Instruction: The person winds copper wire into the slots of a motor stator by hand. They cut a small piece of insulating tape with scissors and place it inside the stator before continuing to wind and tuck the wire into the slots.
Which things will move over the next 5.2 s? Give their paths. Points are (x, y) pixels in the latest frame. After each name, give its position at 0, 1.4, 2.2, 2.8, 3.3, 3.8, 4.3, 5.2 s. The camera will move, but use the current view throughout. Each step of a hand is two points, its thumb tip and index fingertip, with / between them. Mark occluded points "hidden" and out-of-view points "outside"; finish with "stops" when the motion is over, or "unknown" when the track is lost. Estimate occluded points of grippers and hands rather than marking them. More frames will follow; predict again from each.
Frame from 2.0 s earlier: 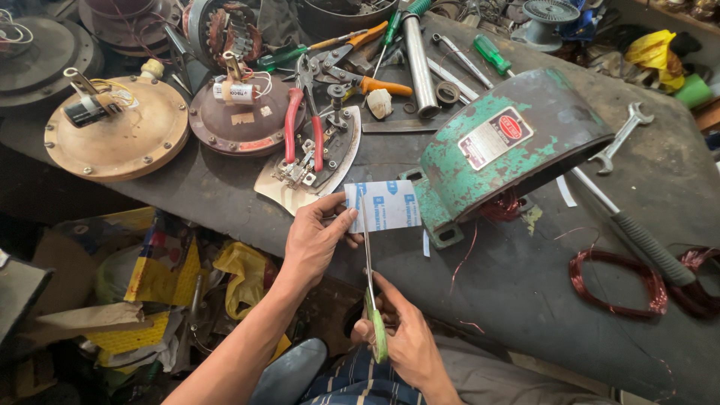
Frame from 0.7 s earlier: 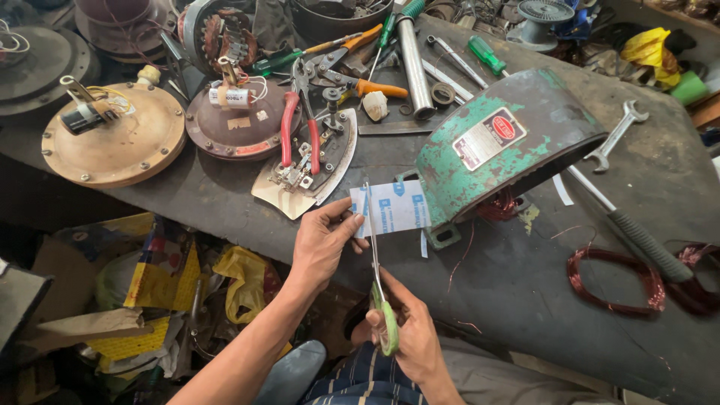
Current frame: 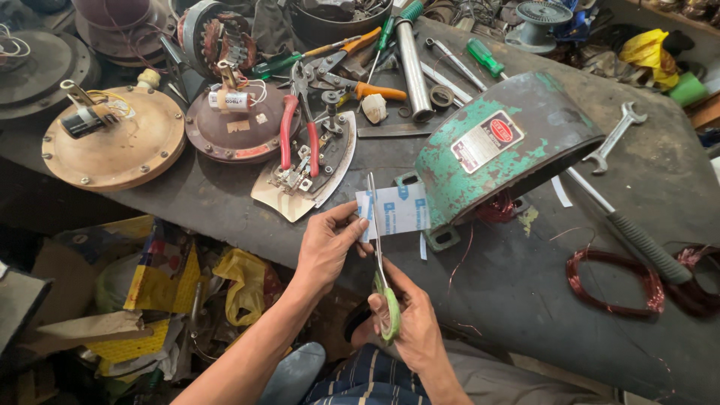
green-handled scissors: (380, 264) (379, 194) (384, 200) (384, 200) (384, 200) (380, 193) (433, 305) (424, 325)
white and blue insulation sheet: (402, 210) (381, 192) stops
small white and blue insulation strip: (364, 215) (348, 218) (419, 254) (472, 284) (406, 258) (354, 217) (383, 219) (415, 252)
left hand: (367, 221)/(371, 204) (352, 226)/(349, 180) (373, 191)/(381, 148) (407, 242)/(413, 204) (412, 263)/(409, 226) (361, 220)/(352, 186) (388, 233)/(379, 184) (417, 272)/(414, 219)
right hand: (368, 299)/(373, 258) (389, 234)/(392, 200) (437, 268)/(439, 249) (482, 307)/(501, 288) (436, 282)/(454, 259) (392, 228)/(396, 190) (418, 357)/(426, 294) (404, 370)/(413, 318)

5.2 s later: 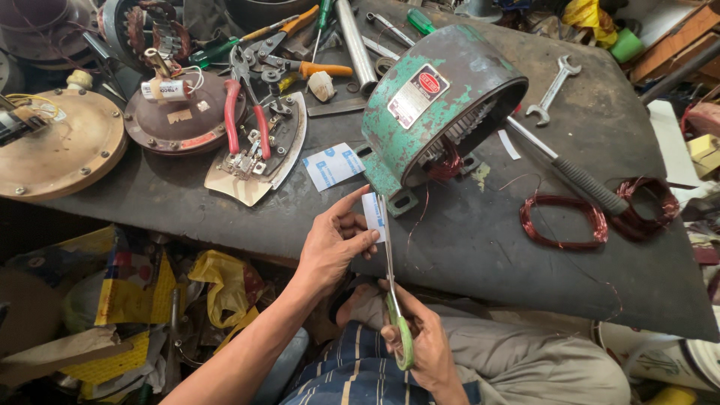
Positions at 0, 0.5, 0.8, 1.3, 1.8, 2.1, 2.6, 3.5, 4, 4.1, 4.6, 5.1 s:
green-handled scissors: (393, 287) (396, 285) (375, 238) (353, 182) stops
small white and blue insulation strip: (374, 217) (373, 221) (334, 211) (352, 237) (401, 255) (431, 253) (430, 259) (434, 260) (445, 259) (444, 259) (432, 254) (470, 229)
left hand: (377, 235)/(369, 187) (376, 239)/(366, 190) (329, 223)/(318, 177) (345, 237)/(344, 177) (405, 260)/(418, 193) (421, 266)/(436, 204) (422, 265)/(443, 215) (433, 266)/(455, 216) (432, 263)/(456, 210) (430, 262)/(455, 209) (422, 257)/(447, 205) (359, 107)/(364, 92)
right hand: (377, 330)/(383, 283) (377, 332)/(392, 277) (379, 281)/(387, 231) (371, 258)/(366, 226) (416, 276)/(421, 261) (437, 269)/(450, 247) (441, 269)/(447, 252) (444, 271)/(449, 252) (445, 271)/(452, 250) (440, 269)/(449, 249) (433, 264)/(439, 246) (465, 232)/(473, 220)

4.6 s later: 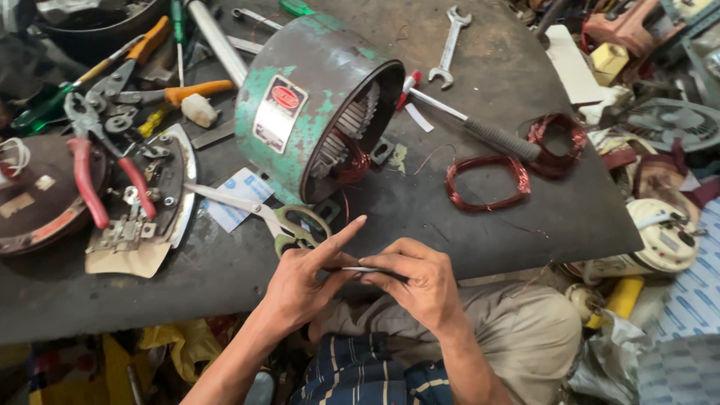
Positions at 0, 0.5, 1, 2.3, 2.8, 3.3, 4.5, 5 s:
small white and blue insulation strip: (361, 269) (391, 231) (357, 172) (347, 173) (333, 168) (333, 167) (335, 166) (340, 160)
green motor stator housing: (318, 110) (318, 110) (318, 112) (317, 114) (317, 115) (317, 115) (310, 119) (285, 134)
left hand: (353, 274)/(360, 214) (218, 144)/(221, 122) (221, 105)/(270, 96) (229, 119)/(266, 105) (231, 119)/(270, 111) (228, 121)/(269, 116) (221, 131)/(262, 122) (189, 160)/(218, 131)
right hand: (365, 279)/(366, 257) (387, 235)/(392, 221) (348, 173)/(354, 159) (335, 174)/(343, 163) (336, 177)/(342, 166) (337, 176)/(343, 165) (341, 175)/(354, 151) (337, 170)/(347, 138)

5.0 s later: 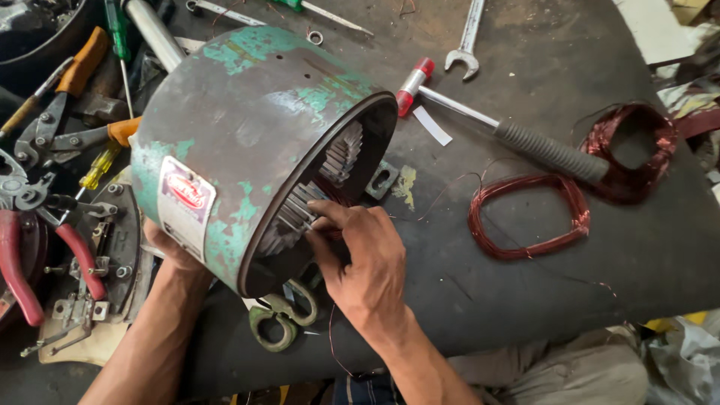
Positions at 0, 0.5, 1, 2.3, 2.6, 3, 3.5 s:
green motor stator housing: (262, 161) (256, 170) (261, 167) (292, 141) (302, 140) (311, 138) (310, 138)
copper wire coil: (335, 198) (335, 198) (335, 198) (329, 221) (333, 216) (334, 218) (314, 225)
left hand: (141, 217)/(185, 163) (160, 211)/(198, 178) (110, 201)/(153, 172) (244, 158)/(255, 136) (256, 150)/(271, 125) (267, 144)/(285, 121) (279, 151)/(291, 122)
right hand: (314, 233)/(317, 199) (319, 239)/(333, 194) (314, 238)/(317, 226) (350, 225)/(343, 208) (341, 222)/(348, 201) (330, 217)/(336, 188) (310, 222)/(314, 190)

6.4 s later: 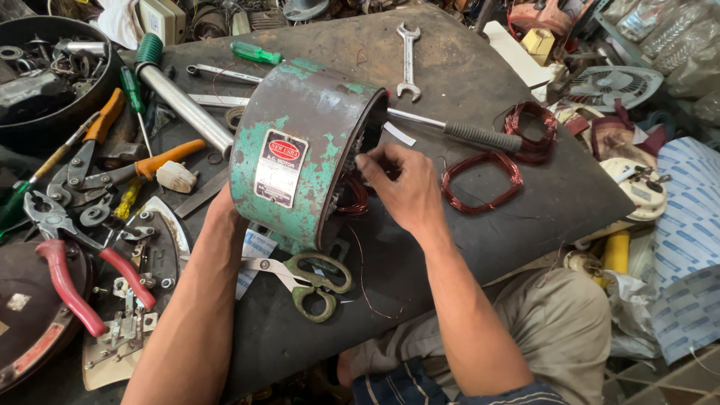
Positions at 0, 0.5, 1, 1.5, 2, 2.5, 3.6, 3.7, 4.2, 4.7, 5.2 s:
right hand: (361, 160)/(366, 164) (346, 164)/(361, 163) (350, 166)/(351, 162) (351, 169)/(349, 169) (345, 167)/(357, 165) (348, 164)/(349, 160) (346, 180)/(349, 161) (349, 183)/(342, 168) (362, 173)/(354, 168) (380, 211)/(383, 198) (375, 203)/(381, 195)

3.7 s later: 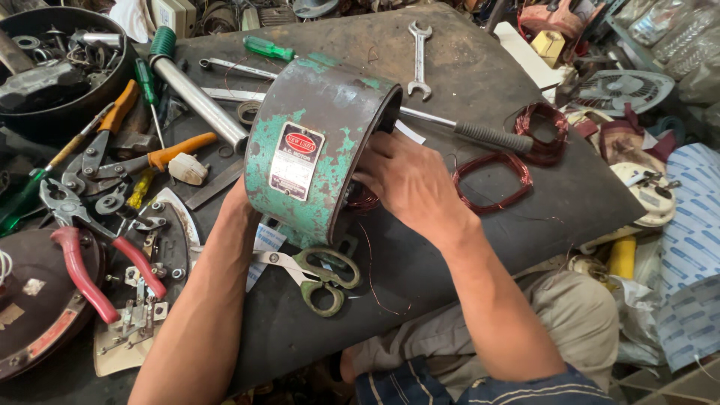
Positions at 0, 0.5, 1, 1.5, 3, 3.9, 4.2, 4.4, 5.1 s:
left hand: (293, 149)/(305, 141) (292, 155)/(302, 143) (286, 158)/(294, 143) (285, 165)/(293, 146) (293, 142)/(295, 133) (272, 153)/(274, 153) (271, 137)/(283, 131) (271, 136)/(283, 134) (278, 162)/(272, 148)
right hand: (361, 179)/(355, 163) (374, 169)/(366, 164) (390, 207)/(394, 194) (386, 200)/(392, 192) (384, 196)/(356, 193) (387, 195)/(374, 192) (388, 195)/(375, 191) (386, 191)/(375, 187) (380, 197)/(370, 189)

